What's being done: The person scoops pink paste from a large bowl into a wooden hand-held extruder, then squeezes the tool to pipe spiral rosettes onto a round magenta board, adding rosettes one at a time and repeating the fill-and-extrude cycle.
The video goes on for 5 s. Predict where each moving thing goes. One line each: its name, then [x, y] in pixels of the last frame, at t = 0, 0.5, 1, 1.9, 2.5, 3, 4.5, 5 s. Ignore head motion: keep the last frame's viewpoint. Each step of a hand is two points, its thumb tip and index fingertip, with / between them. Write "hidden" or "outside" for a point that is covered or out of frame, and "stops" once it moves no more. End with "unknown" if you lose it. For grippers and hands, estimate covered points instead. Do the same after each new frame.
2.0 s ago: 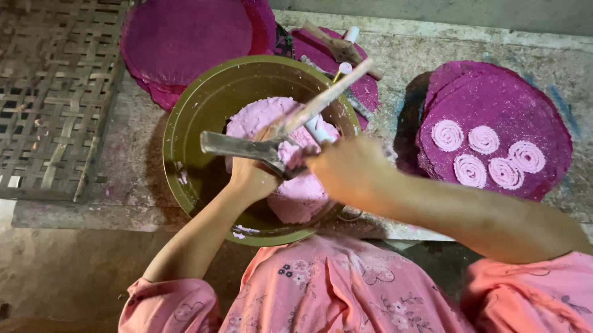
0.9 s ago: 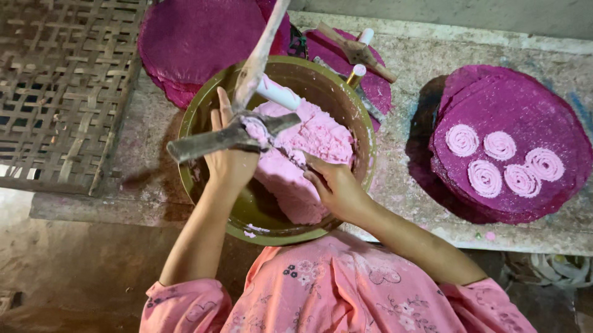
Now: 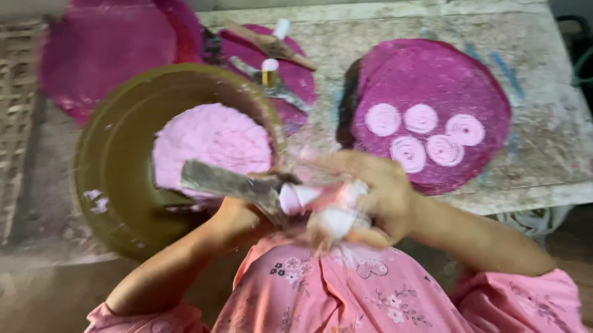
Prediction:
dark wooden extruder handle with brass barrel: [269, 196] [410, 147] [534, 117] [427, 130] [408, 107] [413, 104] [407, 97] [428, 113]
pale wooden extruder plunger: [338, 215] [466, 154] [592, 145] [474, 111] [436, 93] [443, 88] [471, 79] [472, 102]
left hand: [299, 222]/[302, 189] [443, 168]/[443, 143] [375, 76]/[382, 71] [399, 61]/[423, 38] [361, 51]/[370, 44] [360, 40]/[375, 33] [385, 118]/[382, 86] [421, 111]/[434, 76]
right hand: [348, 225]/[328, 184] [493, 207]/[442, 165] [530, 194]/[507, 154] [501, 138]/[458, 160] [462, 111]/[449, 144] [476, 110]/[457, 140] [494, 125]/[423, 137] [512, 125]/[455, 130]

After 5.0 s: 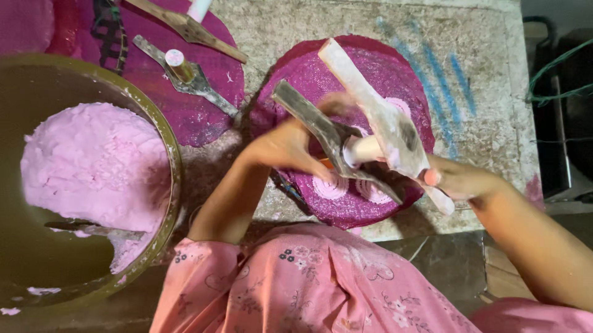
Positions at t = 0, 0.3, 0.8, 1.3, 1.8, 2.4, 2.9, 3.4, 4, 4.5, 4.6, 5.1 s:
dark wooden extruder handle with brass barrel: [341, 150] [337, 166] [322, 132] [327, 138] [324, 138] [320, 142] [343, 111] [316, 102] [308, 95] [366, 116] [375, 121] [399, 134]
pale wooden extruder plunger: [397, 137] [381, 145] [351, 118] [360, 121] [355, 122] [349, 126] [377, 100] [348, 88] [342, 84] [407, 118] [419, 124] [444, 143]
left hand: [321, 159]/[348, 109] [283, 95]/[317, 60] [266, 70]/[278, 60] [258, 63]/[273, 59] [255, 63]/[274, 58] [253, 68]/[270, 64] [287, 26]/[307, 31] [230, 5]/[274, 9] [290, 114]/[289, 98] [289, 160]/[293, 151] [292, 163]/[295, 154] [281, 154]/[280, 149]
right hand: [428, 180]/[381, 162] [409, 176]/[385, 189] [382, 142]/[370, 170] [395, 146]/[390, 176] [393, 150]/[387, 182] [385, 154]/[381, 184] [403, 132]/[386, 146] [377, 122]/[370, 144] [368, 119]/[354, 133] [420, 159]/[380, 139] [429, 167]/[390, 137] [450, 186]/[413, 145]

